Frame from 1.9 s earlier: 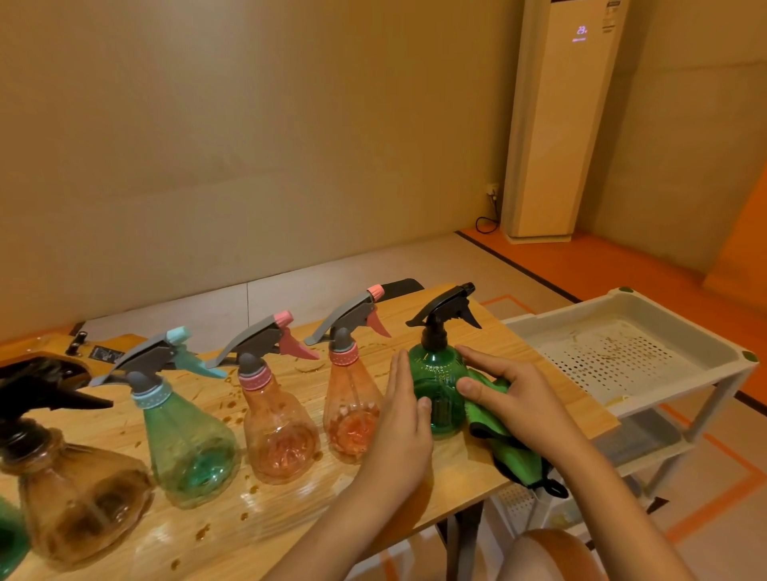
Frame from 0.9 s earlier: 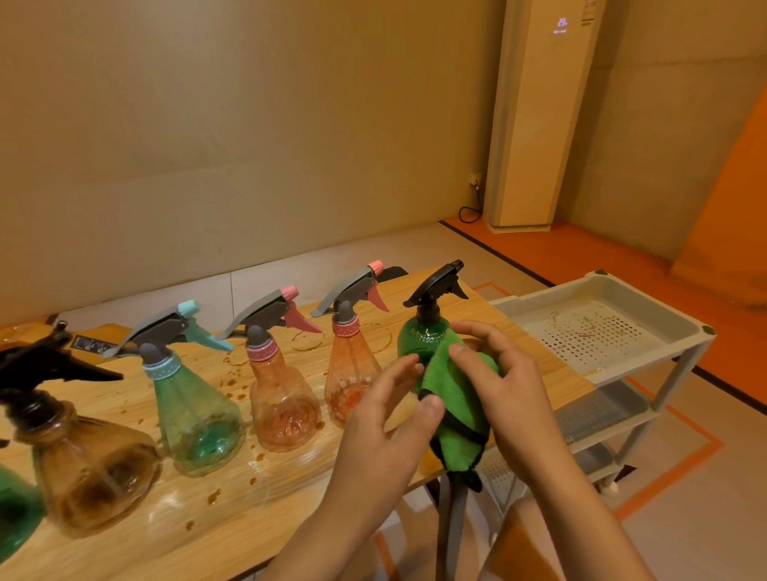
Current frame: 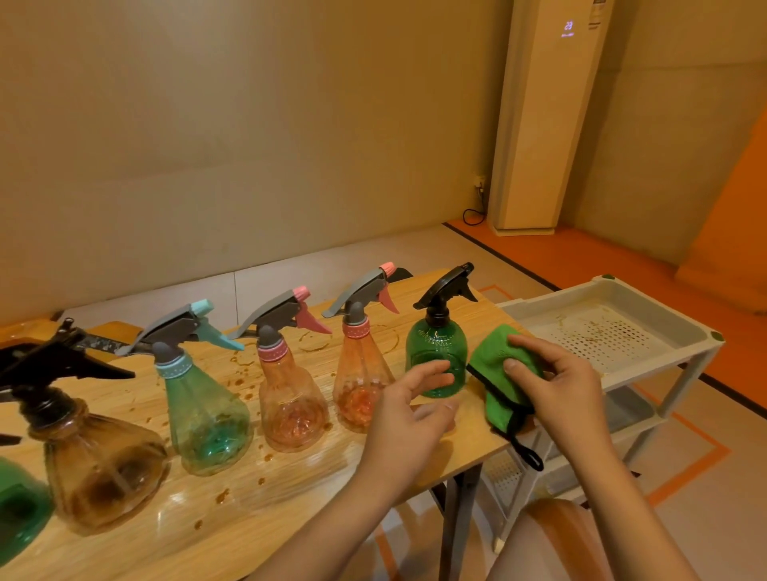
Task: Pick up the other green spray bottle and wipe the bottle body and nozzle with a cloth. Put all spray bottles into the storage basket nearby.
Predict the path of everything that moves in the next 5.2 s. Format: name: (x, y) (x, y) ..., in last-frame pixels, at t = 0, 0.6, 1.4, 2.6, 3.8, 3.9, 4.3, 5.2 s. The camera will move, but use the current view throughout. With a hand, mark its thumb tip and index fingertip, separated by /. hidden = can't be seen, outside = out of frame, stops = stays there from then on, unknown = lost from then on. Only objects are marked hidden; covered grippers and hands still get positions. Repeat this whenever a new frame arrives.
green round spray bottle: (19, 509) (19, 509) (19, 509) outside (509, 190) (508, 211) (517, 268) (524, 317)
brown spray bottle: (98, 461) (98, 461) (98, 461) (76, 345) (551, 201) (552, 223) (560, 295) (557, 324)
left hand: (452, 400)/(451, 361) (359, 424)/(360, 388) outside outside (506, 97)/(513, 55) (501, 127)/(503, 94) (523, 206)/(519, 189) (535, 271)/(538, 261)
right hand: (506, 364)/(506, 338) (434, 392)/(427, 374) outside (17, 216)/(23, 218) (592, 97)/(574, 88) (589, 127)/(575, 117) (588, 220)/(574, 213) (583, 258)/(570, 254)

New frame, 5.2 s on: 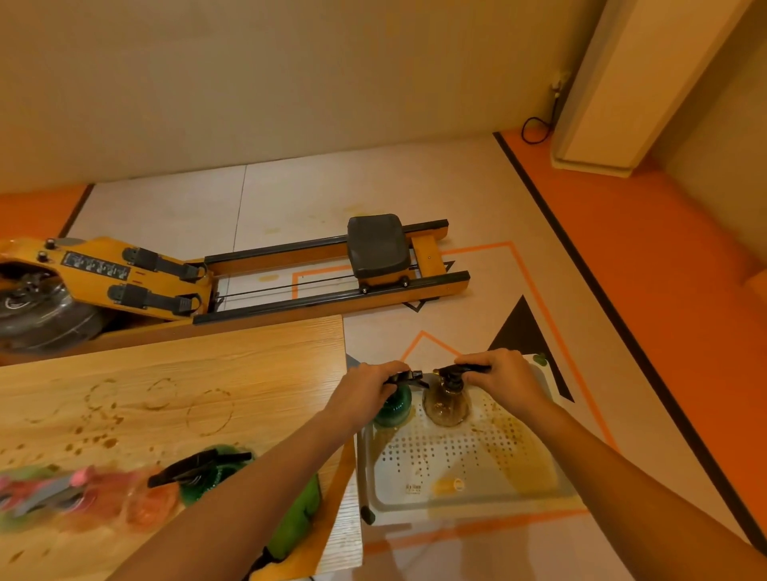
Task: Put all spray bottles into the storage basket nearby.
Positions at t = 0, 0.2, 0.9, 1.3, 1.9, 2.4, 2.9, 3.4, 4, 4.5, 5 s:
teal spray bottle: (22, 509) (22, 509) (22, 509) (22, 509) (15, 500) (19, 471) (98, 361) (428, 349) (537, 382) (501, 388) (417, 446)
pink gourd-shaped spray bottle: (90, 501) (90, 501) (90, 501) (87, 501) (83, 500) (70, 478) (174, 344) (488, 343) (567, 362) (544, 376) (474, 436)
left hand: (391, 385)/(408, 367) (391, 392)/(410, 376) (373, 389)/(385, 363) (46, 445)/(65, 402) outside outside (10, 318)/(32, 270) (454, 293)/(464, 265) (563, 320)/(568, 301) (533, 335)/(539, 313) (451, 401)/(454, 379)
right hand: (466, 376)/(459, 361) (465, 380)/(457, 364) (412, 374)/(404, 357) (126, 398)/(121, 382) outside outside (99, 285)/(104, 262) (514, 290)/(502, 280) (608, 323)/(598, 313) (590, 335)/(578, 326) (500, 395)/(489, 386)

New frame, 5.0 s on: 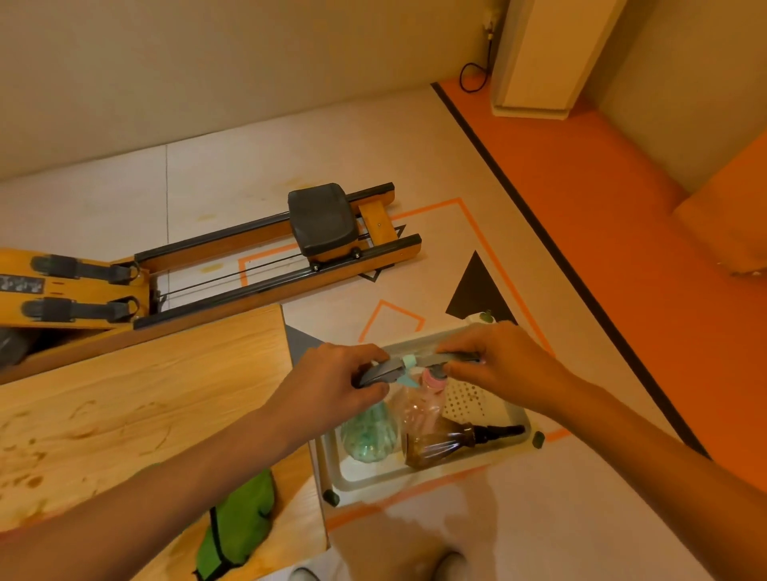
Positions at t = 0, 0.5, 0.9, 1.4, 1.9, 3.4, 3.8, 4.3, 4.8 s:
brown spray bottle: (441, 441) (441, 441) (441, 441) (441, 441) (441, 441) (423, 390) (398, 400) (387, 397) (399, 390)
teal spray bottle: (368, 426) (343, 447) (350, 448) (352, 439) stops
pink gourd-shaped spray bottle: (422, 407) (386, 428) (393, 445) (392, 453) (393, 453) (397, 448) stops
left hand: (389, 381)/(392, 357) (351, 414)/(356, 394) (358, 427)/(364, 406) (366, 408)/(371, 390) (366, 424)/(368, 405) (356, 428)/(360, 394) (308, 445)/(311, 410) (221, 492)/(229, 459) outside
right hand: (438, 367)/(427, 359) (391, 403)/(381, 395) (402, 414)/(403, 419) (395, 433)/(386, 422) (391, 446)/(385, 424) (462, 377)/(465, 370) (408, 380)/(416, 369) (394, 384)/(393, 358) (46, 520)/(64, 468)

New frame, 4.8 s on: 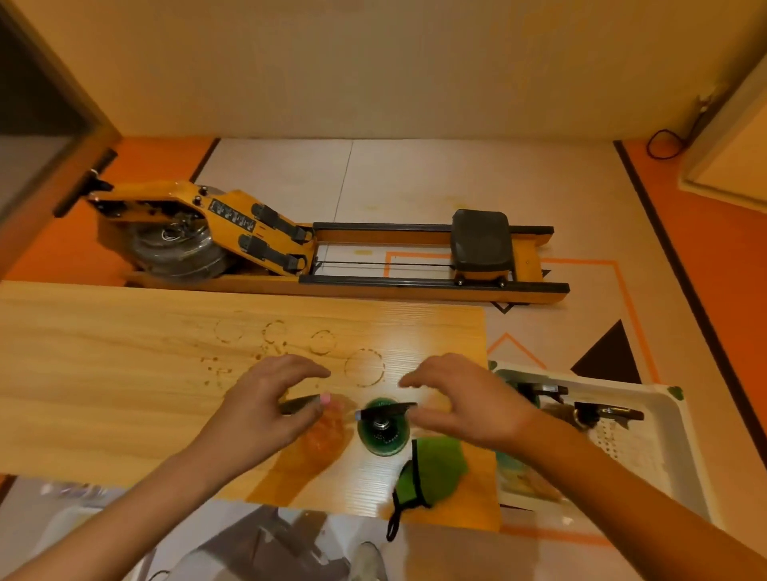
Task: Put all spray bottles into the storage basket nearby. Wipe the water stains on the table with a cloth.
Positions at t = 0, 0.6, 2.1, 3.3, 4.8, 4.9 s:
green cloth with black trim: (431, 472) (431, 472) (431, 472) (431, 472) (434, 428) (437, 410)
dark green spray bottle: (383, 426) (392, 413) (646, 479) (620, 484) stops
pink conical spray bottle: (326, 429) (338, 406) (640, 415) (625, 433) stops
left hand: (328, 404)/(332, 375) (337, 383)/(346, 374) (714, 399)/(702, 395) (684, 427)/(692, 419) (376, 428)/(378, 388) (352, 408)/(352, 371)
right hand: (405, 407)/(397, 376) (412, 390)/(405, 374) (722, 482)/(710, 467) (677, 492)/(668, 465) (423, 460)/(426, 423) (429, 438)/(433, 403)

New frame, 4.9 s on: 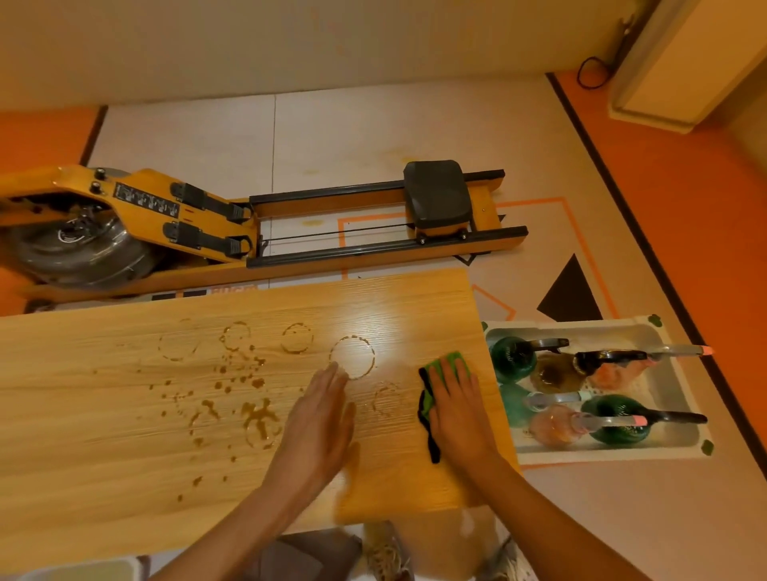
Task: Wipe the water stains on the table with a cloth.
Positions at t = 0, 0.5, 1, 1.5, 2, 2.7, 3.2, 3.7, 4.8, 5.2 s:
green cloth with black trim: (441, 388) (444, 376) (442, 332) (445, 301) (442, 290) (444, 323) (446, 309) (445, 322) (451, 371) (463, 419)
left hand: (354, 411)/(344, 368) (367, 394)/(362, 353) (359, 323)/(364, 294) (350, 309)/(376, 296) (360, 308)/(381, 290) (361, 310)/(381, 290) (358, 378)/(343, 341) (364, 393)/(344, 350) (364, 394)/(345, 352) (364, 390)/(344, 345)
right hand: (438, 418)/(433, 380) (436, 393)/(436, 356) (432, 337)/(439, 305) (436, 308)/(444, 279) (433, 297)/(442, 270) (434, 326)/(445, 295) (432, 314)/(447, 285) (436, 330)/(447, 297) (441, 382)/(451, 345) (451, 433)/(460, 393)

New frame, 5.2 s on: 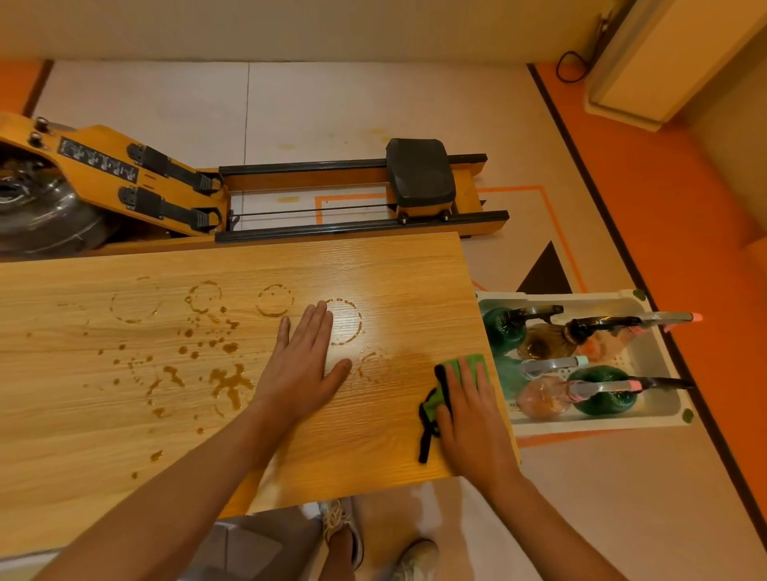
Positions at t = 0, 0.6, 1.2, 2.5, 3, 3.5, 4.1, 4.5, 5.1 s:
green cloth with black trim: (453, 388) (459, 413) (430, 389) (391, 327) (376, 295) (387, 288) (393, 276) (386, 251) (385, 283)
left hand: (349, 356)/(327, 309) (349, 357)/(327, 308) (348, 356)/(327, 308) (348, 356)/(327, 309) (347, 357)/(330, 309) (396, 307)/(384, 270) (410, 288)/(400, 260) (406, 265)/(393, 235) (406, 297)/(394, 268)
right hand: (442, 401)/(452, 361) (445, 433)/(450, 397) (417, 408)/(421, 370) (379, 345)/(386, 305) (380, 310)/(389, 273) (427, 324)/(433, 292) stops

